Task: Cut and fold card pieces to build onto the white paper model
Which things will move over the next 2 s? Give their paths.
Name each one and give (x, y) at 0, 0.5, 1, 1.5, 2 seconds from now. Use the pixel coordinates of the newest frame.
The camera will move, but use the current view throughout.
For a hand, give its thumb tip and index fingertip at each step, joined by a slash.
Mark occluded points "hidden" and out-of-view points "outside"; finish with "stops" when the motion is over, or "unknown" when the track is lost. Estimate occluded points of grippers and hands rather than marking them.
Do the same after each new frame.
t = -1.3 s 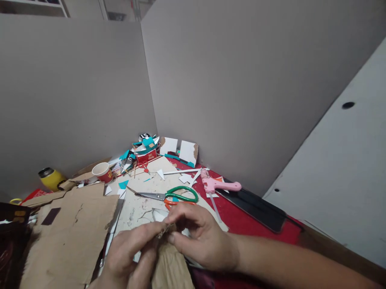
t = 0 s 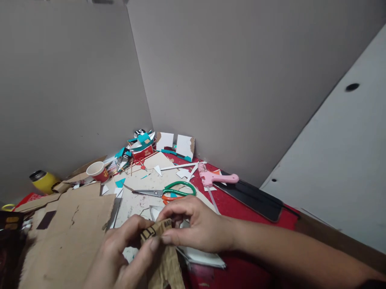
small brown printed cardboard piece: (164, 257) (168, 255) (169, 256) (169, 260) (160, 208)
left hand: (156, 241)/(157, 240) (157, 242)/(161, 230) (156, 240)/(165, 251) (158, 239)/(163, 249) (136, 215)/(139, 215)
right hand: (162, 243)/(158, 235) (164, 235)/(166, 237) (165, 240)/(168, 241) (165, 240)/(165, 241) (172, 206)/(166, 202)

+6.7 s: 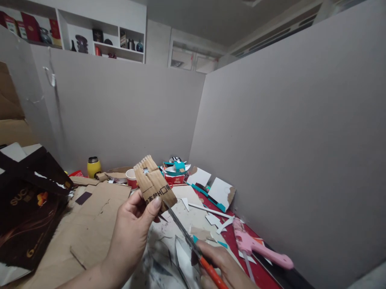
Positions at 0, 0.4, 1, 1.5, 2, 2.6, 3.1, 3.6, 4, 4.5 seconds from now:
scissors with orange and green handles: hidden (198, 255) (197, 254) (199, 252) (197, 250) (199, 254) (199, 254) (198, 253) (192, 245) (193, 238)
small brown printed cardboard piece: (154, 184) (157, 185) (157, 184) (158, 180) (161, 183) (163, 187) (165, 188) (163, 187) (137, 174) (149, 183)
left hand: (162, 197)/(161, 192) (162, 196)/(164, 198) (159, 194)/(165, 190) (165, 200)/(156, 180) (171, 207)/(164, 187) (172, 210)/(167, 191) (171, 212)/(167, 189) (171, 208)/(167, 188) (149, 185)/(146, 186) (160, 190)/(155, 182)

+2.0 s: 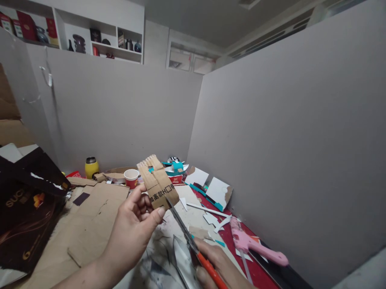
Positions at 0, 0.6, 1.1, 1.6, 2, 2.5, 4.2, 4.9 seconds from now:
scissors with orange and green handles: (195, 249) (196, 252) (196, 253) (195, 252) (190, 244) (190, 237) stops
small brown printed cardboard piece: (158, 183) (161, 187) (162, 187) (161, 186) (135, 175) (147, 183) (149, 185) (153, 186)
left hand: (169, 206)/(162, 187) (170, 209)/(165, 191) (169, 212)/(164, 189) (169, 208)/(165, 188) (147, 185)/(143, 186) (158, 190)/(152, 182) (157, 193)/(152, 190) (158, 193)/(151, 191)
right hand: (194, 275)/(191, 268) (195, 277)/(189, 270) (195, 274)/(193, 275) (190, 276)/(189, 271) (185, 268)/(192, 264) (187, 258)/(195, 253) (188, 256)/(197, 254) (188, 255)/(201, 259)

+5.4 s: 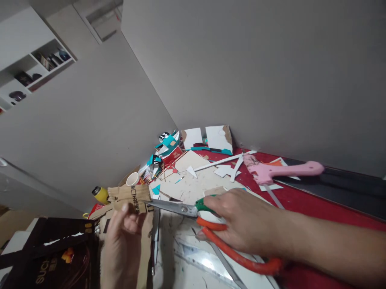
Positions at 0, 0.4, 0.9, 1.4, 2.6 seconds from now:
small brown printed cardboard piece: (130, 198) (140, 211) (140, 224) (121, 214) (138, 207)
left hand: (126, 203)/(125, 204) (141, 217)/(137, 207) (144, 228)/(140, 236) (123, 213)/(128, 202) (138, 207)/(143, 205)
right hand: (201, 231)/(217, 221) (210, 222)/(222, 213) (213, 216)/(220, 214) unknown

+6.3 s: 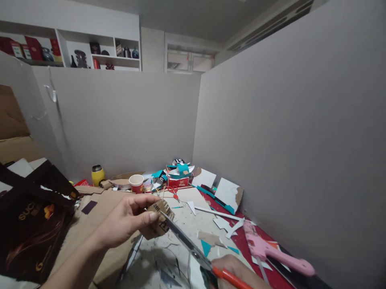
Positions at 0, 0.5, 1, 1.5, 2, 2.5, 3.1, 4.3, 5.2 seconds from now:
scissors with orange and green handles: hidden hidden hidden (203, 246) (200, 241) (200, 240) (201, 239) (198, 240) (199, 243)
small brown printed cardboard piece: (158, 220) (155, 224) (153, 229) (147, 231) (150, 231) (151, 228) (157, 228) (162, 226) (166, 231)
left hand: (161, 213)/(167, 208) (160, 218)/(162, 211) (161, 216)/(161, 211) (160, 211)/(160, 206) (161, 207)/(159, 205) (163, 208)/(158, 204) (166, 208)/(160, 202) (165, 209)/(158, 203) (166, 207)/(158, 199)

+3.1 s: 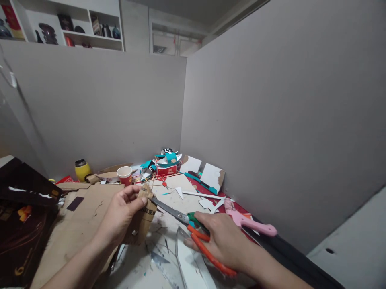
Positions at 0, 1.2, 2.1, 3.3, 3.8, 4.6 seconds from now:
scissors with orange and green handles: (187, 221) (184, 222) (185, 224) (192, 248) (191, 205) (193, 207)
small brown printed cardboard piece: (143, 217) (149, 215) (152, 218) (146, 209) (146, 215) (178, 257)
left hand: (151, 197)/(146, 192) (152, 198)/(145, 192) (152, 196)/(144, 189) (148, 193)/(147, 190) (150, 192)/(150, 189) (183, 226)/(186, 230)
right hand: (187, 238)/(202, 236) (182, 237)/(198, 234) (182, 247)/(203, 243) (193, 276)/(212, 257) (194, 209)/(205, 216) (188, 233)/(183, 232)

